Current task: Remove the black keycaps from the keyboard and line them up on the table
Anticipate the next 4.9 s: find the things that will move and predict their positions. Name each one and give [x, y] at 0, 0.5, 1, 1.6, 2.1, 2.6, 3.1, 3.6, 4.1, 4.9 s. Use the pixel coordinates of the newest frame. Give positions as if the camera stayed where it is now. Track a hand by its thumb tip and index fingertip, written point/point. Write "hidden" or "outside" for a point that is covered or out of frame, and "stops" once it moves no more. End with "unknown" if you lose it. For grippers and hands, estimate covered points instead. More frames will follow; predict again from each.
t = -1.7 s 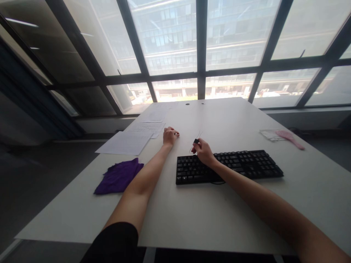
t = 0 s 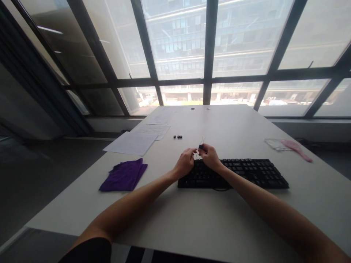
black wire keycap puller: [201, 147] [197, 155] [202, 152] [203, 149] stops
black keycap: hidden hidden [199, 162] [200, 157] [200, 156] [201, 157] [186, 148] [185, 141] [184, 137] [184, 138]
left hand: [193, 157]/[200, 154] [197, 161]/[199, 161] [200, 160]/[201, 160] [198, 159]/[200, 154] [198, 159]/[201, 156] [199, 158]/[203, 157] [186, 150]/[186, 146] [184, 142]/[185, 141] [184, 138]/[184, 136] [183, 138]/[183, 135]
right hand: [199, 150]/[199, 152] [198, 157]/[198, 160] [201, 154]/[202, 157] [202, 151]/[201, 153] stops

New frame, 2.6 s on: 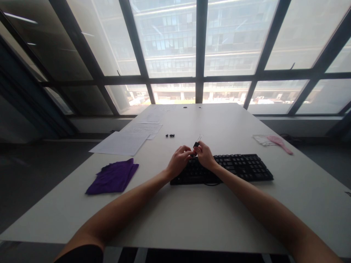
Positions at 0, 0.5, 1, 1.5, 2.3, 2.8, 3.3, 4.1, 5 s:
black keycap: [191, 153] [177, 146] [176, 139] [176, 136] stops
left hand: [191, 156]/[195, 154] [178, 148]/[179, 144] [176, 141]/[177, 139] [176, 136]/[176, 135] [175, 136]/[175, 134] [185, 145]/[191, 144] [190, 157]/[196, 155] [189, 156]/[195, 156] [189, 156]/[197, 153]

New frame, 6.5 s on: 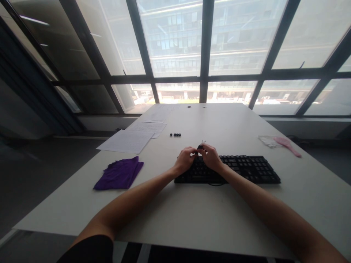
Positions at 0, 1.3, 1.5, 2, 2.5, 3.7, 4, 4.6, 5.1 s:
black wire keycap puller: [200, 148] [202, 144] [203, 143] [204, 143] [204, 143] [203, 144] [204, 144] [205, 141] [196, 140]
black keyboard: [227, 169] [227, 169] [227, 169] [227, 169] [227, 169] [227, 169] [227, 169] [227, 169] [214, 165]
black keycap: hidden [200, 153] [199, 154] [182, 140] [183, 134] stops
left hand: [197, 155]/[199, 153] [197, 156]/[202, 154] [198, 155]/[202, 153] [180, 142]/[181, 140] [182, 136]/[183, 135] [171, 136]/[171, 130] [171, 136]/[171, 130] [168, 130]/[168, 123] [186, 147]/[193, 144]
right hand: [199, 149]/[199, 153] [201, 147]/[202, 150] [201, 146]/[203, 148] [202, 145]/[202, 148] [202, 146]/[202, 149] [201, 147]/[202, 150] [201, 147]/[202, 150] [202, 142]/[203, 146] [194, 142]/[194, 145]

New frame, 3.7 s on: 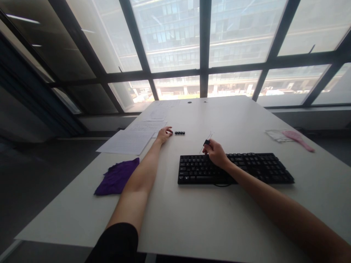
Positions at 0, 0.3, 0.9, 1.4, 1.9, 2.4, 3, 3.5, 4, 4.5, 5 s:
black wire keycap puller: [207, 142] [207, 142] [209, 139] [198, 138] [197, 141] [194, 145] [199, 143] [200, 140] stops
black keyboard: [234, 169] [234, 169] [234, 169] [220, 164] stops
black keycap: hidden hidden hidden hidden hidden hidden [196, 152] [195, 149] [196, 149] [187, 141] [186, 135]
left hand: [172, 134]/[172, 128] [172, 134]/[172, 128] [169, 128]/[168, 120] [189, 146]/[196, 142] [192, 149]/[199, 148] [191, 151]/[195, 152] [198, 152]/[199, 151] [195, 150]/[198, 146] [194, 150]/[199, 147] [188, 143]/[189, 140] [186, 137]/[187, 136]
right hand: [205, 145]/[205, 149] [204, 145]/[206, 148] [205, 141]/[206, 144] [196, 141]/[196, 143] [197, 143]/[198, 146] [195, 148]/[195, 150] [198, 145]/[199, 149] [198, 143]/[198, 145] stops

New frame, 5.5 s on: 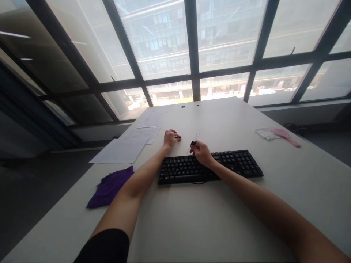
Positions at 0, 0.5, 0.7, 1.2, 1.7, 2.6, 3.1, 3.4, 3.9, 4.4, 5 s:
black wire keycap puller: [193, 143] [192, 144] [192, 144] [193, 144] [194, 143] [195, 144] [190, 151] [192, 150] [196, 145] [197, 143] [197, 142]
left hand: [179, 138]/[180, 137] [179, 138]/[180, 137] [179, 138]/[179, 135] [177, 138]/[176, 133] [178, 137]/[176, 132] [187, 156]/[193, 152] [190, 157]/[193, 157] [194, 157]/[194, 157] [195, 155]/[195, 152] [192, 154]/[194, 150] [193, 156]/[196, 153]

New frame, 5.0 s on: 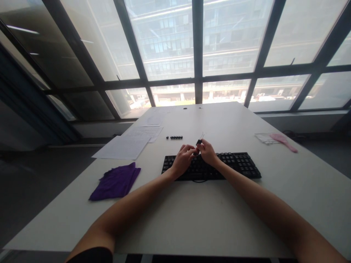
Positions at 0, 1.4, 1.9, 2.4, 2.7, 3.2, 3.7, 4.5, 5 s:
black wire keycap puller: [200, 142] [199, 142] [200, 142] [200, 142] [202, 141] [197, 146] [195, 149] [201, 143] [202, 142]
black keycap: [195, 153] [185, 137] stops
left hand: [195, 155]/[198, 153] [183, 137]/[185, 137] [183, 137]/[184, 135] [192, 151]/[199, 149] [193, 153]/[200, 151] [192, 153]/[198, 154] [195, 155]/[197, 155] [198, 154]/[201, 151] [195, 152]/[198, 148]
right hand: [197, 144]/[198, 146] [197, 144]/[197, 147] [197, 143]/[198, 146] [200, 144]/[199, 147] [199, 145]/[200, 148] [197, 148]/[198, 151] [197, 151]/[197, 154] [199, 146]/[200, 148] [199, 144]/[199, 145]

